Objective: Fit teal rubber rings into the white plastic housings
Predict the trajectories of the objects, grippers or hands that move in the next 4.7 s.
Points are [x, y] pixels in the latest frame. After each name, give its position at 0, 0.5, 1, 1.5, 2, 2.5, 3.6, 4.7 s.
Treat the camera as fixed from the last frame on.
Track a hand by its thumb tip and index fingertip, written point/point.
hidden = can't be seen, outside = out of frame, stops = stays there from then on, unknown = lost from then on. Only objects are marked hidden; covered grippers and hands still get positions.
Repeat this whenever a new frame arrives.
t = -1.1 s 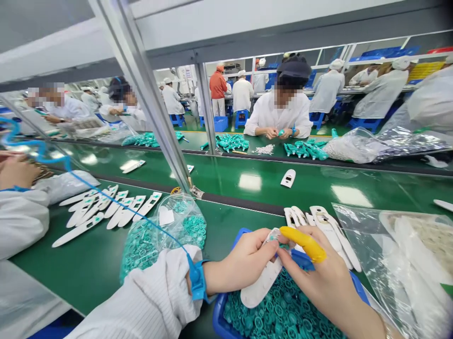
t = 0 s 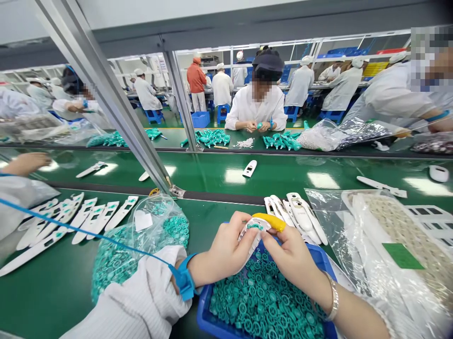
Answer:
white plastic housing: [251, 235] [222, 174] [144, 171] stops
white plastic housing: [250, 169] [250, 169] [235, 165] [241, 169] [222, 233] [236, 271] [255, 289] [243, 260]
teal rubber ring: [255, 226] [226, 162] hidden hidden hidden hidden hidden hidden
teal rubber ring: hidden hidden hidden hidden [251, 252] [270, 248] [255, 246] [258, 233]
left hand: [255, 229]/[254, 225] [228, 166]/[227, 165] [227, 173]/[231, 168] [243, 169]/[246, 166] [242, 220]/[242, 215] [256, 250]/[260, 245] [280, 255]/[280, 258] [261, 233]/[268, 231]
right hand: [261, 229]/[249, 227] [264, 244]/[252, 223] [279, 259]/[265, 245] [264, 254]/[255, 256] [261, 256]/[257, 254] [273, 256]/[267, 245] [271, 249]/[266, 242] [272, 241]/[264, 222]

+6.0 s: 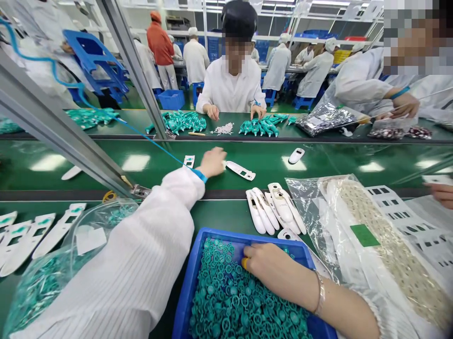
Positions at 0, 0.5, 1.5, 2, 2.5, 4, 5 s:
white plastic housing: [240, 170] [248, 182] [238, 319] [256, 272] [264, 260] [46, 203] [46, 203]
white plastic housing: [296, 155] [296, 155] [296, 155] [296, 155] [296, 155] hidden [227, 296]
teal rubber ring: hidden [271, 242] [255, 288] [260, 265] [266, 254] [131, 183] [131, 183]
left hand: [223, 165]/[225, 157] [249, 186]/[247, 175] [261, 256]/[266, 257] [256, 250]/[270, 240] [257, 240]/[271, 227] [241, 159]/[238, 154] [251, 287]/[256, 265]
right hand: [256, 263]/[255, 273] [273, 241]/[265, 237] [270, 262]/[255, 253] [261, 246]/[250, 225] [264, 243]/[254, 229] [257, 281]/[252, 282] [263, 275]/[254, 266]

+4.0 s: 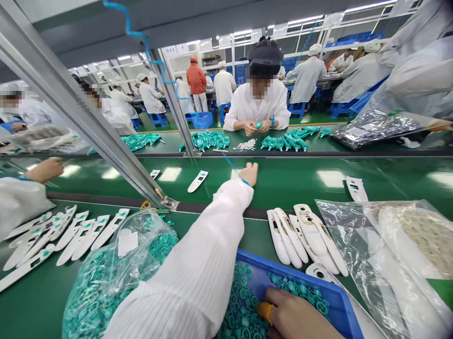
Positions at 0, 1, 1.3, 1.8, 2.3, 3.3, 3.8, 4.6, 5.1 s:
white plastic housing: hidden outside outside outside outside outside outside [172, 233] [147, 195]
left hand: [261, 178]/[257, 173] [261, 333]/[269, 305] outside/[270, 326] outside/[279, 311] outside/[279, 314] [268, 321]/[279, 305] [266, 322]/[284, 308] unknown
right hand: [276, 329]/[270, 328] [276, 321]/[265, 306] [273, 327]/[257, 313] [265, 318]/[261, 305] [269, 320]/[260, 306] [273, 319]/[254, 297] [275, 319]/[255, 297] [260, 301]/[247, 277] [265, 290]/[252, 284]

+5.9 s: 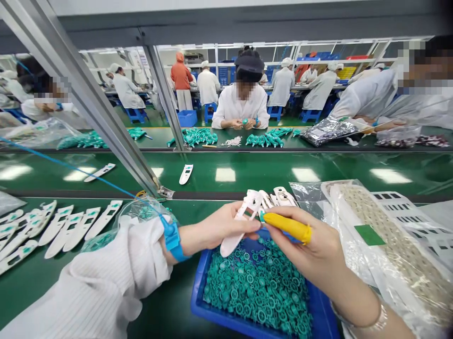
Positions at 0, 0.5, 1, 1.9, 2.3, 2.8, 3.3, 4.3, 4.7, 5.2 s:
white plastic housing: [239, 224] [238, 252] [245, 232] [260, 225] [221, 171] [205, 168] stops
white plastic housing: hidden hidden hidden [261, 206] [261, 206] [261, 206] [250, 196] [256, 229] [252, 230] [252, 220]
teal rubber ring: [262, 216] [246, 222] [248, 222] [263, 223] [226, 162] [206, 165] stops
left hand: [265, 226]/[258, 215] [263, 245]/[263, 221] [256, 221]/[258, 216] [257, 226]/[256, 226] [222, 165]/[220, 165] [244, 181]/[240, 177] [261, 196]/[255, 198] [274, 235]/[275, 223] [269, 225]/[271, 222] [261, 218]/[262, 217]
right hand: [273, 227]/[264, 218] [263, 227]/[252, 219] [266, 226]/[263, 209] [265, 227]/[254, 226] [276, 230]/[267, 222] [264, 256]/[260, 260] [260, 253]/[257, 253] [270, 223]/[267, 218] [271, 224]/[269, 220] [272, 225]/[268, 211]

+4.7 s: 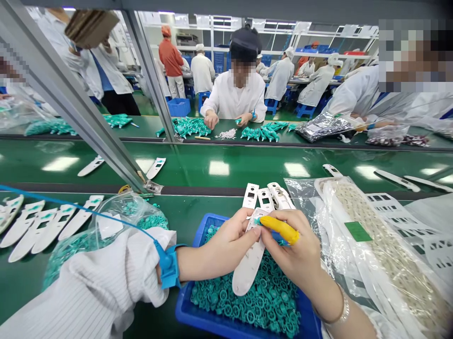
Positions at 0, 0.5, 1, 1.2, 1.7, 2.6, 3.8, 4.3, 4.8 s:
white plastic housing: [250, 255] [250, 239] [265, 225] [261, 222] [204, 173] [157, 176] stops
white plastic housing: [250, 199] [250, 199] [250, 199] [250, 199] [250, 199] [246, 195] [242, 265] [243, 253] [243, 259]
teal rubber ring: [258, 221] [258, 217] [264, 222] [260, 210] [224, 196] [149, 167] stops
teal rubber ring: hidden hidden hidden hidden hidden hidden [243, 222] [252, 221] [246, 219]
left hand: [265, 227]/[266, 223] [256, 218]/[257, 216] [261, 228]/[261, 222] [253, 205]/[254, 198] [204, 165]/[199, 160] [247, 183]/[248, 180] [246, 234]/[257, 228] [250, 225]/[261, 217] [254, 225]/[259, 218]
right hand: [266, 225]/[265, 221] [268, 226]/[263, 210] [266, 226]/[257, 220] [262, 224]/[257, 207] [242, 241]/[238, 244] [236, 247]/[234, 247] [255, 231]/[243, 225] [256, 224]/[253, 210] [254, 226]/[247, 217]

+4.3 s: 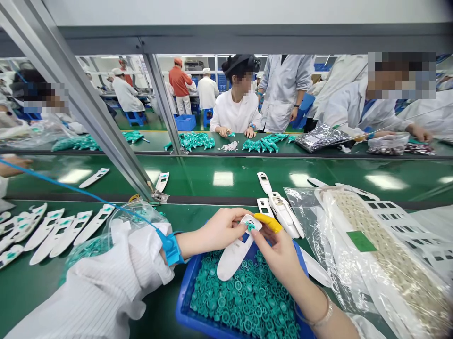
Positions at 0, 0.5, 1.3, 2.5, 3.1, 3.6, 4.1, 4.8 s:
white plastic housing: [237, 250] [237, 255] [248, 240] [216, 287] [219, 279] [222, 256] [247, 236] [261, 237]
teal rubber ring: [250, 226] [244, 225] [252, 225] [243, 230] [245, 236] [250, 223] [260, 211] [260, 208]
left hand: [247, 230]/[258, 223] [251, 230]/[256, 224] [251, 228]/[259, 217] [250, 249]/[256, 243] [248, 250]/[256, 243] [250, 235]/[259, 226] [258, 215]/[267, 205] [257, 208]/[262, 192]
right hand: [253, 229]/[250, 216] [251, 231]/[246, 223] [257, 227]/[251, 218] [258, 235]/[242, 233] [254, 243]/[246, 237] [257, 228]/[254, 228] unknown

